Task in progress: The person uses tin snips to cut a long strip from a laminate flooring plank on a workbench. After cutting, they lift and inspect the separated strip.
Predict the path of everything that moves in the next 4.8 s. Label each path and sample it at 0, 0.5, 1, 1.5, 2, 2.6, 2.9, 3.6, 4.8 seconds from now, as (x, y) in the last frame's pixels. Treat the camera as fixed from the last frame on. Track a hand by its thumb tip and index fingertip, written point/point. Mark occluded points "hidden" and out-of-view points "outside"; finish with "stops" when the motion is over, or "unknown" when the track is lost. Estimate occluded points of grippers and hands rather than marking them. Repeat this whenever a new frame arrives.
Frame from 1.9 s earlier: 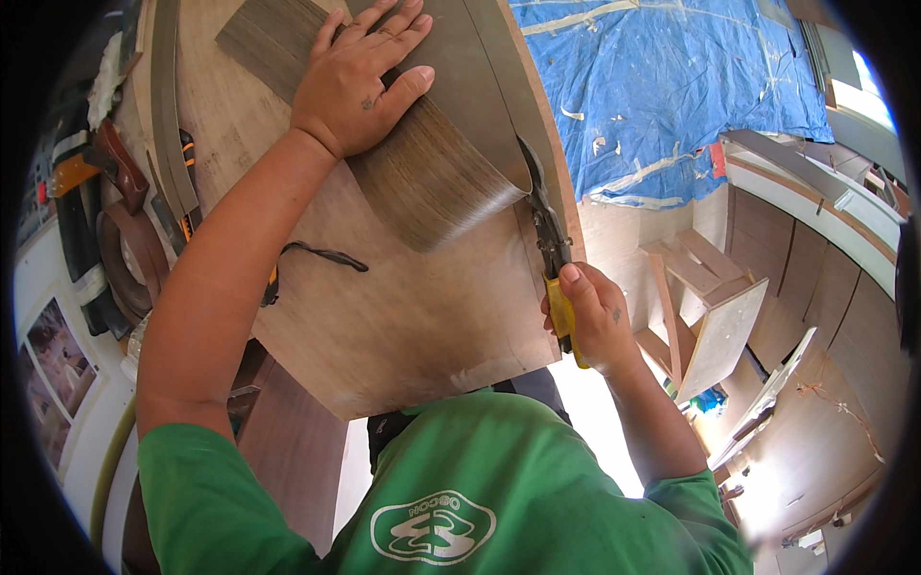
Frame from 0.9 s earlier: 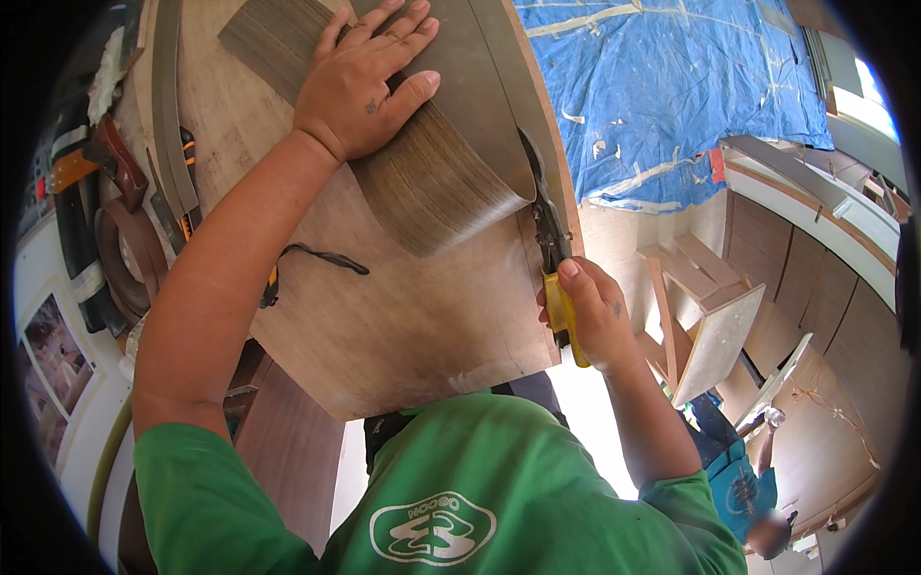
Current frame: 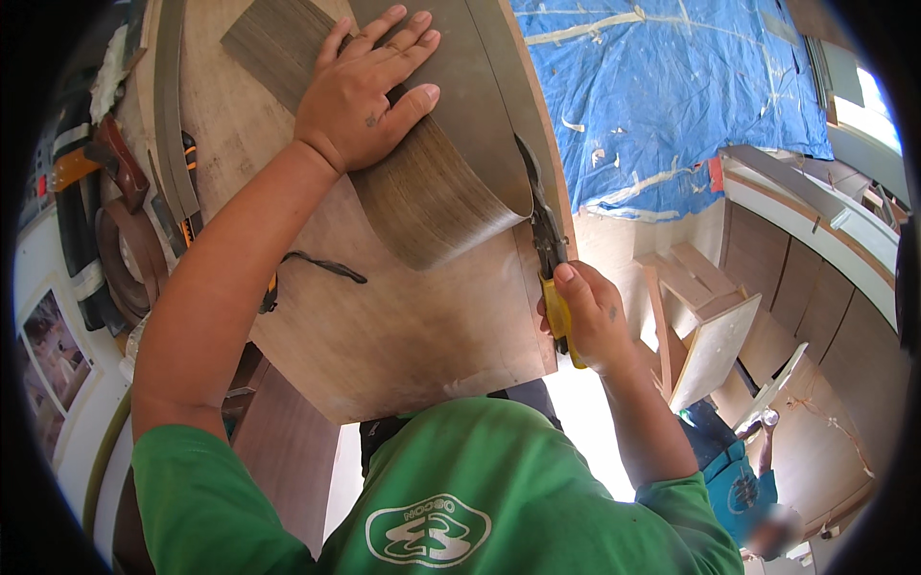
yellow-handled tin snips: (551, 252) (552, 246) (553, 242) (553, 236) (553, 234) (554, 226) (555, 220) (556, 212) (555, 201)
right hand: (560, 263)/(545, 289) (563, 257)/(546, 281) (563, 253)/(547, 279) (564, 248)/(547, 274) (564, 242)/(546, 270) (565, 236)/(548, 263) (564, 230)/(549, 261) (565, 221)/(550, 255) (564, 204)/(549, 242)

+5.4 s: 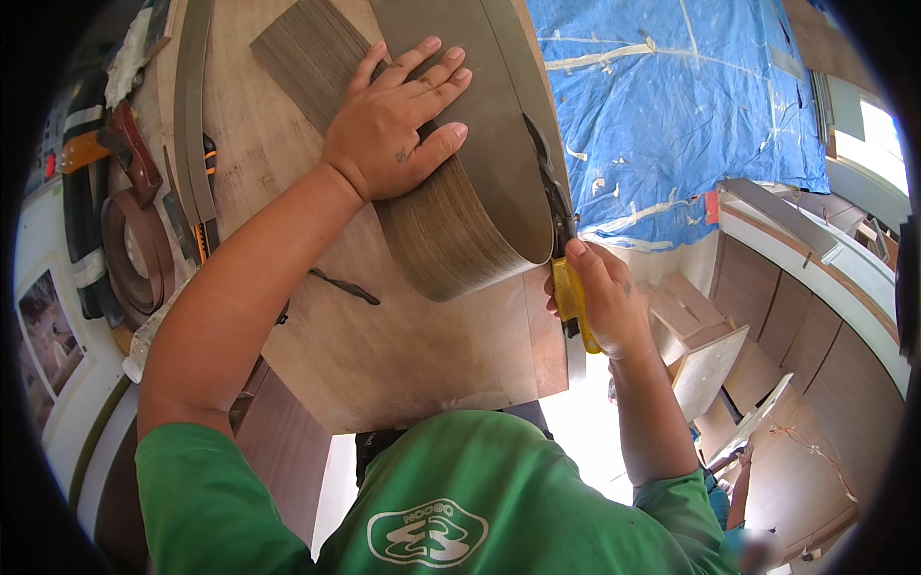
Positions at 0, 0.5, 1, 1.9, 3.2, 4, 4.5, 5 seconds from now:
yellow-handled tin snips: (564, 231) (562, 226) (562, 220) (564, 212) (558, 272) (555, 275) (560, 269) (564, 270)
wide wood-grain laminate sheet: (452, 233) (451, 234) (450, 234) (448, 236) (433, 228) (437, 235) (434, 248) (434, 251)
right hand: (572, 236)/(554, 269) (574, 228)/(553, 264) (573, 224)/(552, 260) (570, 214)/(551, 252) (569, 271)/(555, 306) (560, 282)/(548, 310) (567, 281)/(552, 306) (573, 281)/(550, 304)

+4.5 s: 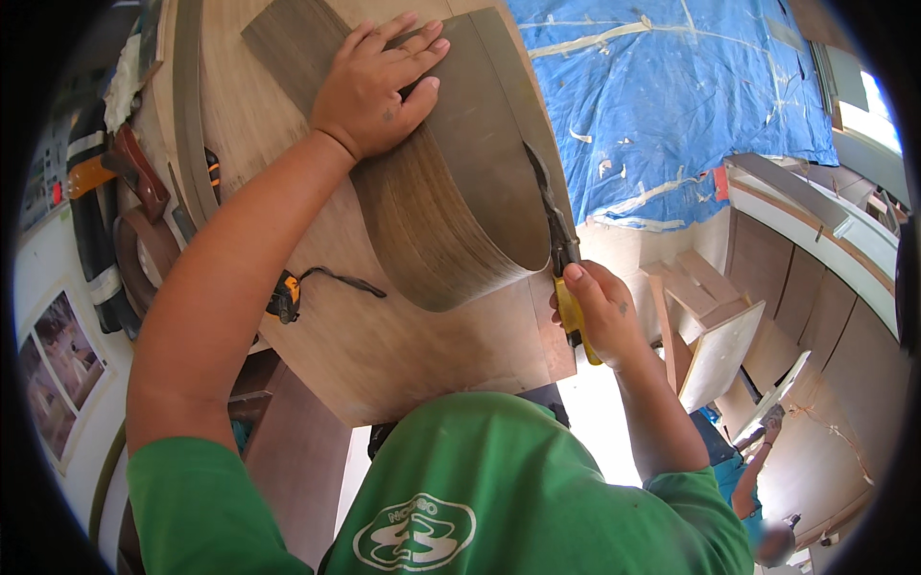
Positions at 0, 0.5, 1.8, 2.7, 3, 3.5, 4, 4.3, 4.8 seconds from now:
yellow-handled tin snips: (563, 252) (567, 252) (566, 252) (567, 242) (567, 241) (566, 234) (566, 226) (566, 219) (564, 212)
right hand: (569, 264)/(557, 289) (575, 263)/(556, 287) (572, 268)/(558, 291) (572, 253)/(555, 278) (569, 255)/(558, 284) (567, 248)/(558, 279) (570, 236)/(556, 267) (571, 230)/(557, 261) (572, 219)/(555, 256)

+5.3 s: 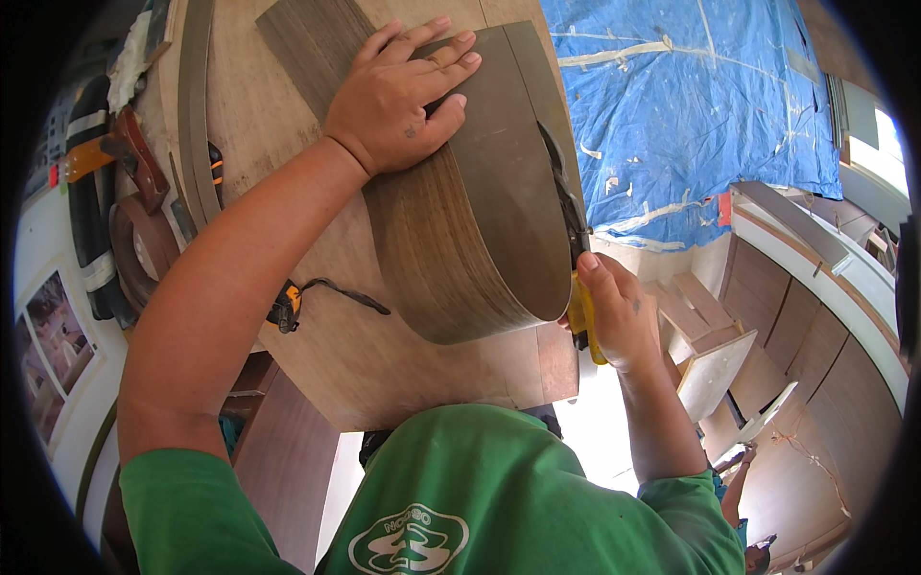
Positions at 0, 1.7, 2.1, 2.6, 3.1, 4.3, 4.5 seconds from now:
yellow-handled tin snips: (578, 241) (580, 225) (579, 215) (579, 209) (579, 203) (580, 194) (580, 192)
right hand: (587, 248)/(564, 281) (592, 229)/(566, 266) (590, 220)/(565, 257) (591, 212)/(566, 249) (592, 205)/(566, 244) (593, 198)/(570, 239) (594, 195)/(571, 237)

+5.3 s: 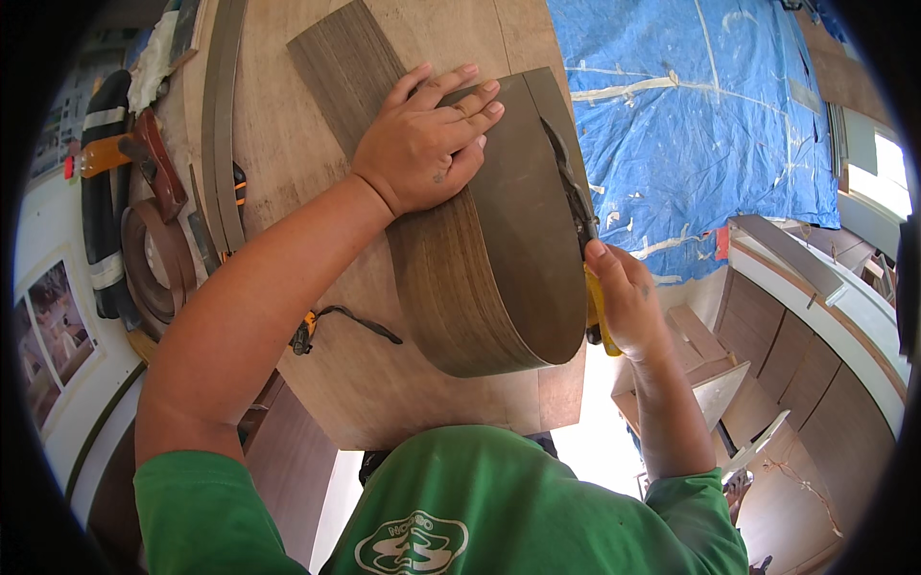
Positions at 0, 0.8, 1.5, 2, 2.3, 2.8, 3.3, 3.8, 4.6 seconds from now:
yellow-handled tin snips: (586, 233) (585, 225) (586, 217) (586, 209) (586, 207) (585, 202) (585, 198) (585, 194) (584, 187)
right hand: (597, 237)/(576, 273) (595, 229)/(575, 267) (596, 218)/(575, 257) (595, 211)/(573, 246) (595, 210)/(576, 249) (595, 203)/(575, 243) (596, 201)/(572, 238) (594, 198)/(571, 235) (592, 190)/(571, 228)

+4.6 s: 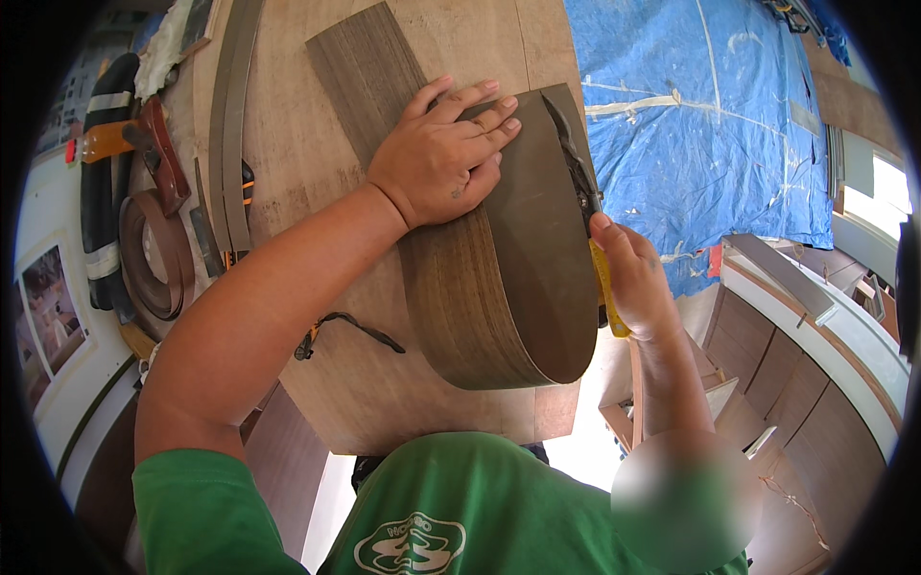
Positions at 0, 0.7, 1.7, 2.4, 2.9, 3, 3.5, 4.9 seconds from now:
yellow-handled tin snips: (591, 208) (592, 205) (590, 196) (582, 197) (581, 187) (575, 184) (570, 203) (565, 223)
wide wood-grain laminate sheet: (469, 326) hidden (470, 324) (464, 314) (451, 349) (443, 397) outside hidden
right hand: (600, 213)/(576, 247) (600, 208)/(577, 243) (598, 196)/(574, 231) (596, 194)/(567, 224) (586, 179)/(568, 199) (584, 176)/(567, 195) (572, 171)/(563, 211) (559, 171)/(552, 206)

